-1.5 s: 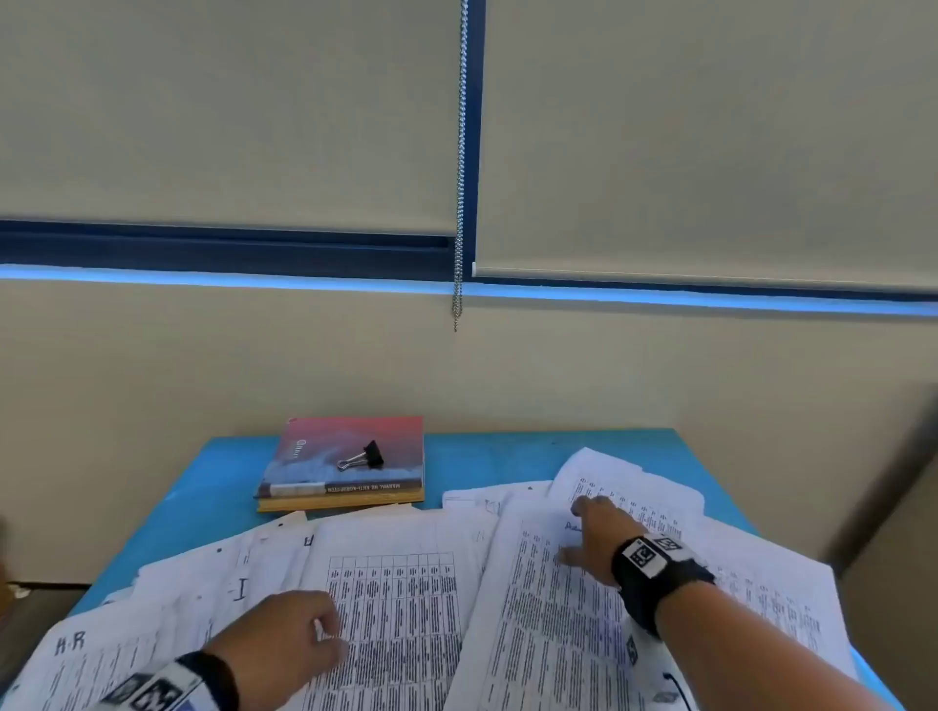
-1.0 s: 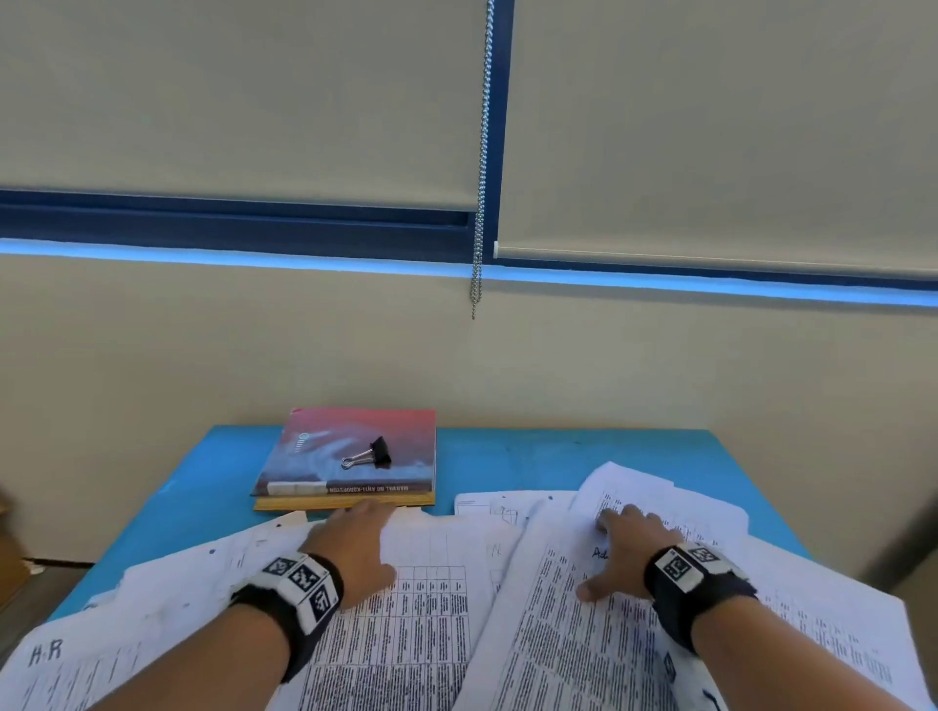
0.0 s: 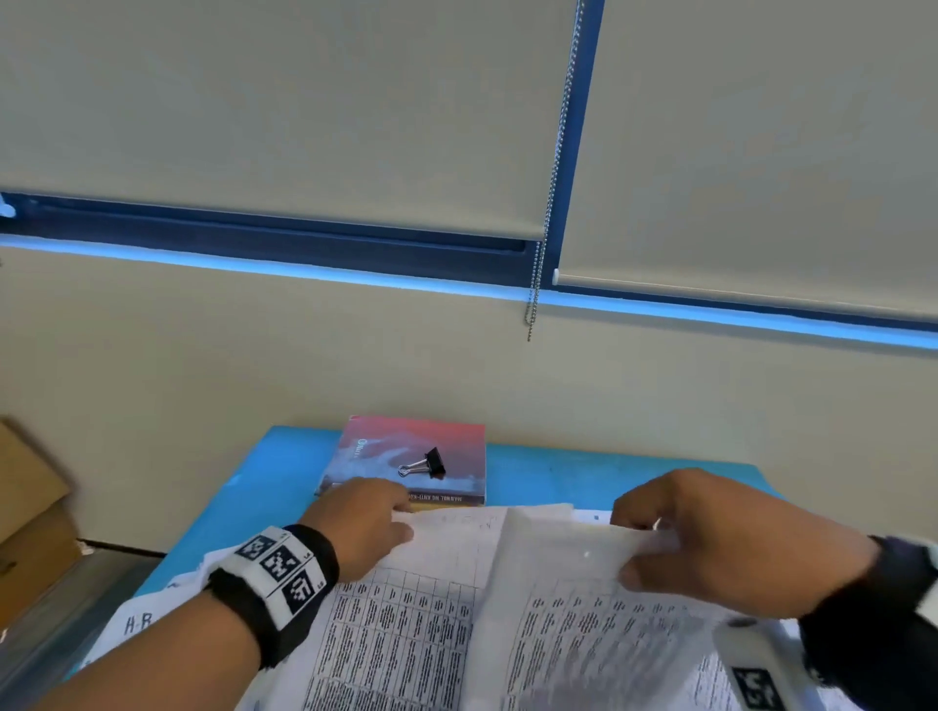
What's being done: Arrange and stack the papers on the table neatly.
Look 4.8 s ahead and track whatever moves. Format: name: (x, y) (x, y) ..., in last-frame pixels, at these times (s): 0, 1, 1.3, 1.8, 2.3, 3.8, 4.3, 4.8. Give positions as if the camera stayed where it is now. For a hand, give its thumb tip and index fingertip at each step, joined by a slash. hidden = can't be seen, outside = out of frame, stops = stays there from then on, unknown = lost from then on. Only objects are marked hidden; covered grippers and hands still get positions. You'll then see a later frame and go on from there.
stack of printed papers: (586, 630) (498, 560) (456, 546) (438, 556) (436, 569) hidden hidden hidden
bunch of printed table sheets: (399, 623) (352, 491) hidden hidden hidden hidden hidden hidden
left hand: (418, 523)/(417, 510) (390, 622)/(384, 530) (344, 568)/(326, 566) (336, 564)/(339, 554) (333, 521)/(344, 532) unknown
right hand: (619, 581)/(626, 563) (522, 441)/(525, 435) (565, 403)/(634, 315) (514, 529)/(517, 511) (525, 530)/(517, 518) unknown

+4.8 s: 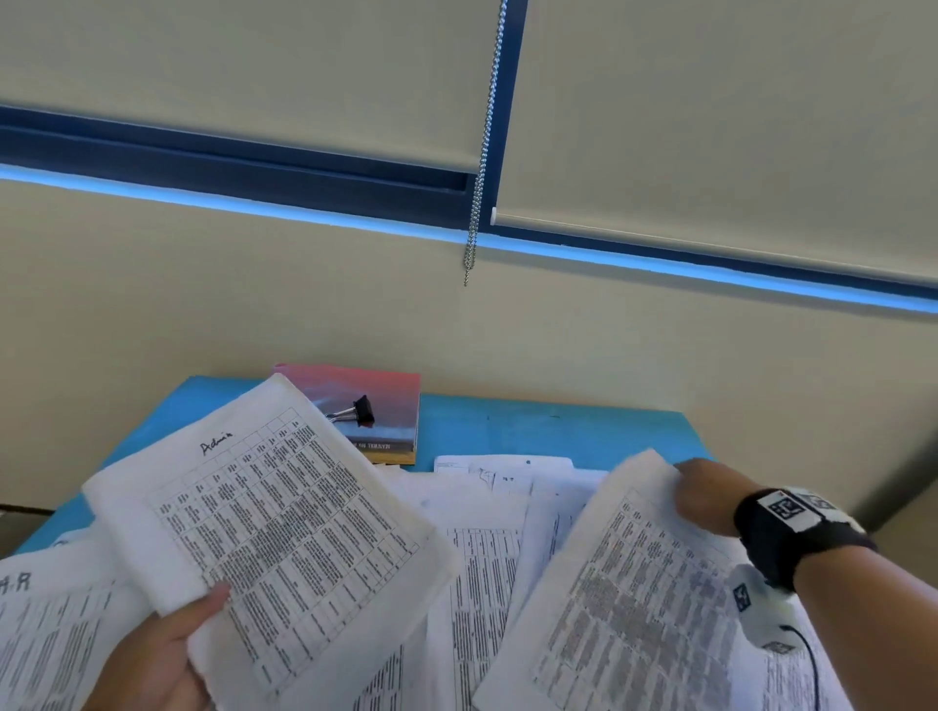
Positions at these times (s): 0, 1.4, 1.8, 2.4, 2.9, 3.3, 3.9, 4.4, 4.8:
stack of printed papers: hidden (276, 548) (286, 530) (303, 501) (319, 473) (311, 454) (378, 502) (344, 506) (338, 468)
bunch of printed table sheets: hidden (688, 648) (704, 610) (738, 530) (784, 422) (536, 440) (457, 499) hidden hidden

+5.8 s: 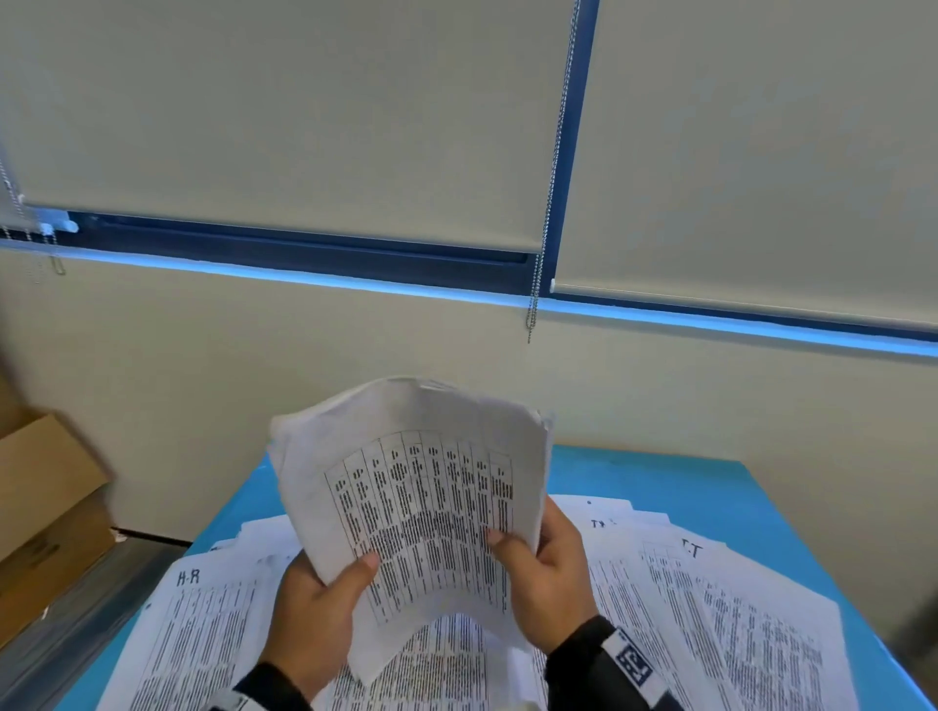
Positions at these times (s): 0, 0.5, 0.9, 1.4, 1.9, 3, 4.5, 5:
stack of printed papers: (418, 520) (571, 473) (707, 521) (692, 533) (675, 533) (661, 543) (655, 550) (662, 504)
printed sheets marked H.R: hidden (408, 656) (408, 656) (421, 647) (426, 663) (427, 660) (411, 659) (400, 593)
left hand: (372, 557)/(382, 535) (351, 577)/(355, 566) (422, 588)/(411, 527) (423, 573)/(415, 544) (418, 598)/(410, 569) (406, 617)/(371, 555) (382, 590)/(378, 541) (376, 472)/(364, 471)
right hand: (494, 538)/(489, 521) (614, 488)/(610, 512) (764, 547)/(761, 540) (724, 549)/(725, 566) (709, 543)/(709, 542) (696, 565)/(703, 579) (695, 567)/(705, 584) (686, 508)/(693, 536)

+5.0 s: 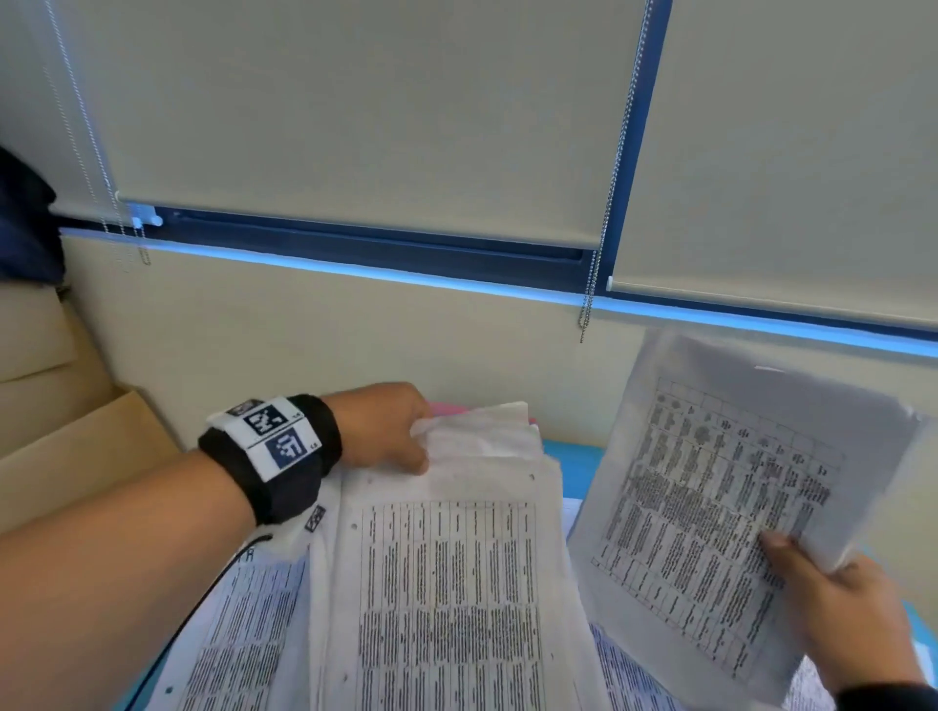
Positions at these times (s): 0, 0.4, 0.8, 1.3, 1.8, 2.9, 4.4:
stack of printed papers: (725, 520) (656, 461) (523, 505) (509, 504) (496, 454) (437, 523) (460, 544)
printed sheets marked H.R: (447, 586) (506, 525) (490, 537) hidden hidden hidden hidden
left hand: (427, 464)/(415, 463) (501, 364)/(486, 364) (487, 358)/(471, 367) (423, 455)/(398, 414) (428, 456)/(412, 450) (298, 521)/(308, 492) (342, 553)/(354, 525)
right hand: (753, 527)/(761, 558) (619, 489)/(626, 517) (573, 504)/(564, 488) (576, 509)/(576, 484) (558, 479)/(558, 442) (591, 547)/(591, 516) (586, 566)/(570, 532)

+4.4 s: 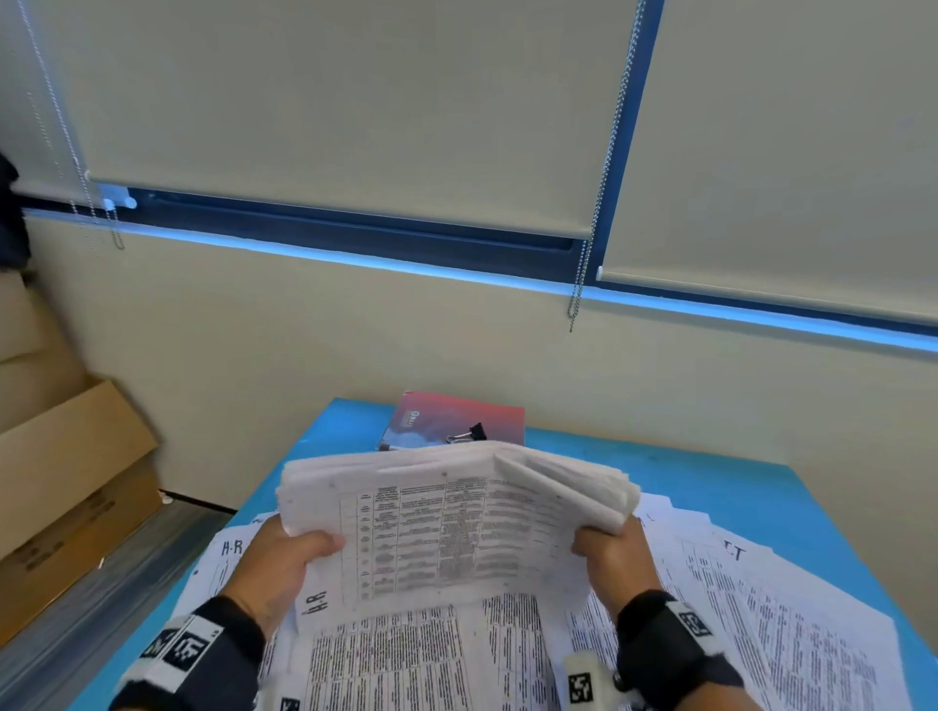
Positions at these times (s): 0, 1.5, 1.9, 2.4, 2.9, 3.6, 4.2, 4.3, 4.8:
stack of printed papers: (454, 531) (458, 472) (408, 478) (360, 540) stops
bunch of printed table sheets: (623, 602) (623, 602) (623, 602) (623, 602) (611, 595) (658, 602) (653, 595) stops
left hand: (335, 543)/(348, 514) (381, 487)/(386, 458) (348, 492)/(358, 489) (331, 573)/(338, 559) (326, 573)/(333, 566) (326, 574)/(330, 547) (333, 570)/(338, 554) (328, 569)/(331, 555) (333, 573)/(342, 550)
right hand: (579, 550)/(563, 518) (517, 480)/(514, 460) (512, 543)/(494, 508) (612, 570)/(599, 512) (618, 558)/(621, 546) (645, 565)/(657, 540) (620, 551)/(625, 510) stops

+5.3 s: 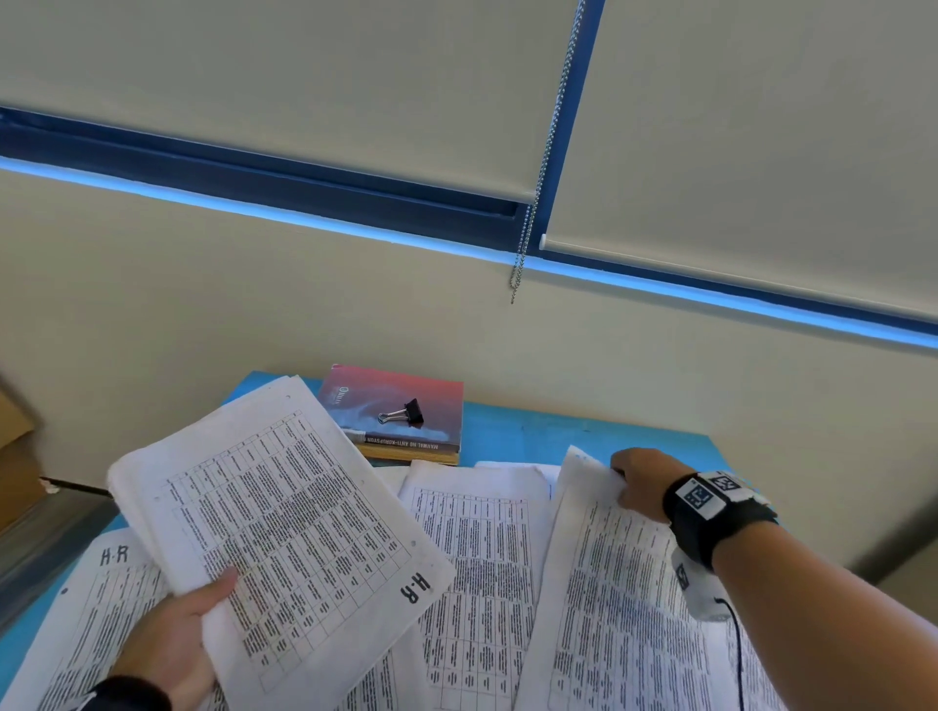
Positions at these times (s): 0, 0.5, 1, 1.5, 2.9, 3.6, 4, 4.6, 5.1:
stack of printed papers: (281, 540) (281, 540) (282, 544) (262, 545) (363, 445) (496, 517) (444, 505) (389, 496) (366, 524)
bunch of printed table sheets: (623, 601) (645, 646) (723, 677) (670, 619) hidden hidden hidden hidden hidden
left hand: (242, 569)/(253, 545) (240, 572)/(250, 552) (233, 577)/(242, 550) (193, 587)/(208, 584) (298, 433)/(293, 452) (414, 514)/(417, 490) (317, 528)/(336, 516) (323, 464)/(313, 448) (305, 570)/(296, 518)
right hand: (628, 490)/(625, 487) (661, 543)/(663, 523) (782, 590)/(795, 588) (691, 558)/(702, 528) (770, 330)/(776, 297) (537, 342)/(570, 334) (555, 491)/(538, 444) (469, 489)/(459, 467) (462, 540)/(441, 513)

